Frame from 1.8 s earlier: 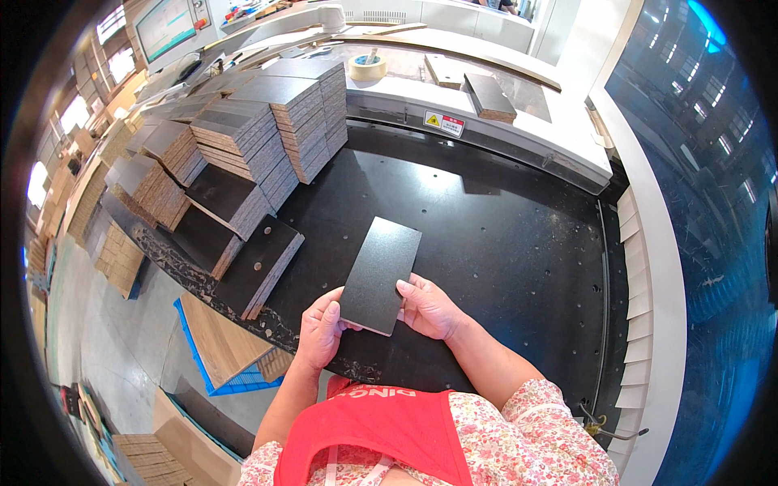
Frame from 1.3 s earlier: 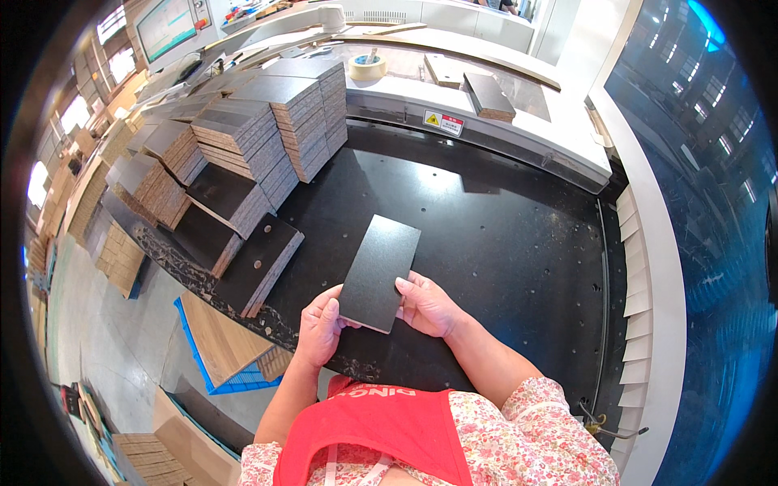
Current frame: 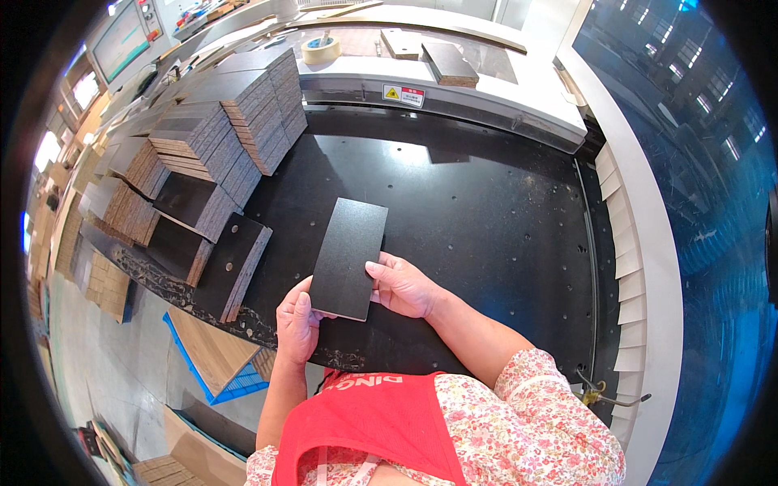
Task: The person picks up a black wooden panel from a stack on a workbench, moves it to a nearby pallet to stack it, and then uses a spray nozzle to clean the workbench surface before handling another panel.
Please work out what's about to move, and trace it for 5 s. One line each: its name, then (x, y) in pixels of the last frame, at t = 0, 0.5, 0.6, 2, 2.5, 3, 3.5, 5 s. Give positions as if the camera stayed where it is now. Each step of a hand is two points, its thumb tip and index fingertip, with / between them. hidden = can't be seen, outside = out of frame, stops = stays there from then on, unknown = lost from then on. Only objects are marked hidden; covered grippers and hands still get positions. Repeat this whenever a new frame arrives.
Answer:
left hand: (304, 293)/(319, 275) (303, 292)/(319, 275) (303, 292)/(319, 275) (301, 294)/(319, 276) (302, 293)/(318, 275) (304, 291)/(322, 274) (327, 288)/(338, 270) (326, 287)/(339, 266)
right hand: (369, 262)/(353, 258) (368, 262)/(352, 258) (369, 263)/(353, 258) (369, 262)/(354, 258) (369, 262)/(353, 258) (372, 261)/(356, 257) (384, 257)/(378, 252) (386, 256)/(375, 250)

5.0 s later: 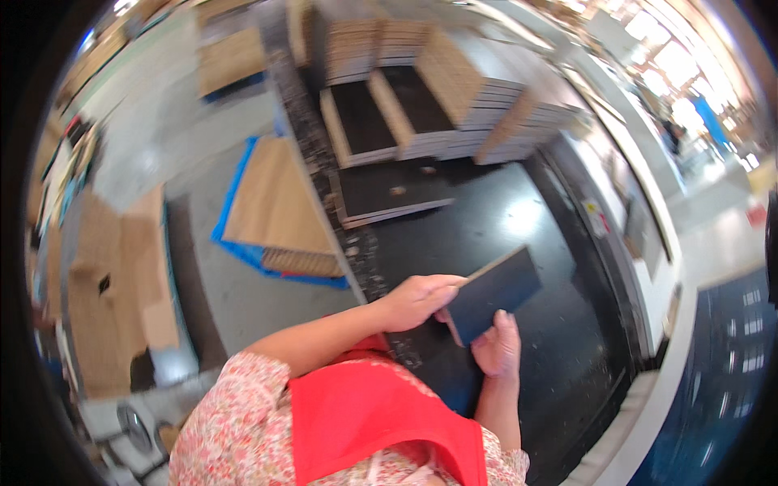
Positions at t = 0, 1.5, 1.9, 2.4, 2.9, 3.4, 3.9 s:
black rectangular wooden panel: (491, 294) (544, 308) (559, 316) (560, 333) (608, 382) (599, 364) (593, 373)
black wooden panel with two round holes: hidden hidden (660, 323) (660, 323) (629, 296) (617, 302) (544, 302)
left hand: (455, 291)/(472, 284) (439, 283)/(453, 277) (437, 281)/(451, 274) (499, 264)/(502, 261) (580, 282)/(591, 262) (542, 290)/(555, 266) (443, 284)/(459, 257)
right hand: (502, 310)/(495, 297) (493, 308)/(486, 295) (492, 305)/(485, 289) (529, 320)/(519, 315) (611, 381)/(607, 383) (591, 383)/(597, 380) (571, 378)/(573, 377)

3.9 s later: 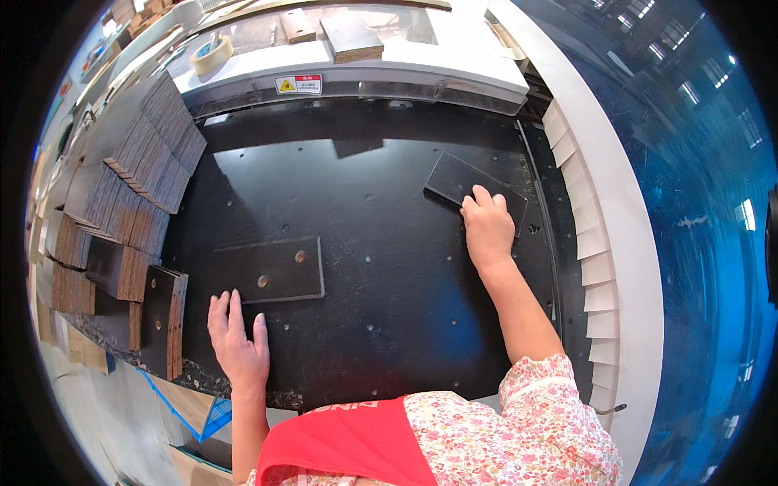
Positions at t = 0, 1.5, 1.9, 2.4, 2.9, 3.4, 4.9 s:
black rectangular wooden panel: (474, 192) (498, 113) (494, 117) (493, 118) (493, 108) (484, 124) hidden
black wooden panel with two round holes: (269, 270) (256, 286) (256, 286) (256, 286) (256, 286) (277, 268) (551, 114)
left hand: (254, 321)/(233, 295) (238, 327)/(217, 304) unknown
right hand: (469, 211)/(471, 209) (505, 129)/(511, 124) (472, 121)/(505, 130) (473, 119)/(503, 129) (473, 122)/(496, 128) (312, 286)/(308, 235) (535, 131)/(543, 131)

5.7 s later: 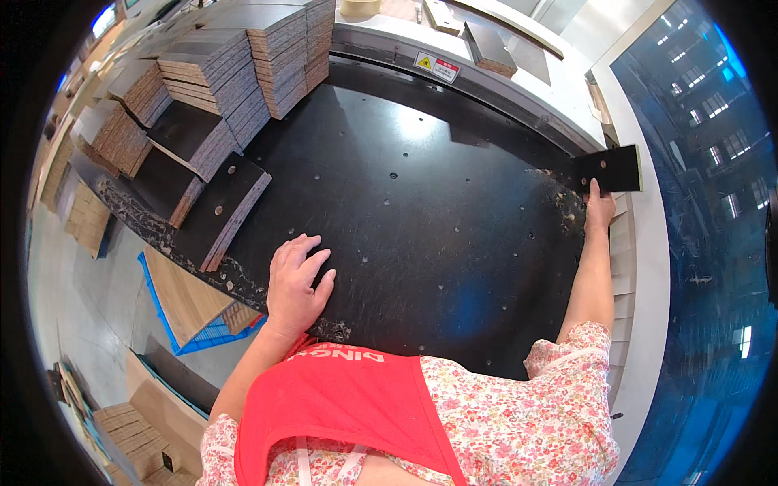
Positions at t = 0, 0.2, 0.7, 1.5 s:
black wooden panel with two round holes: (607, 170) (596, 158) (514, 128) (216, 200)
right hand: (592, 179)/(593, 180) (580, 167)/(580, 168) (525, 150)/(527, 144) (232, 147)/(230, 130)

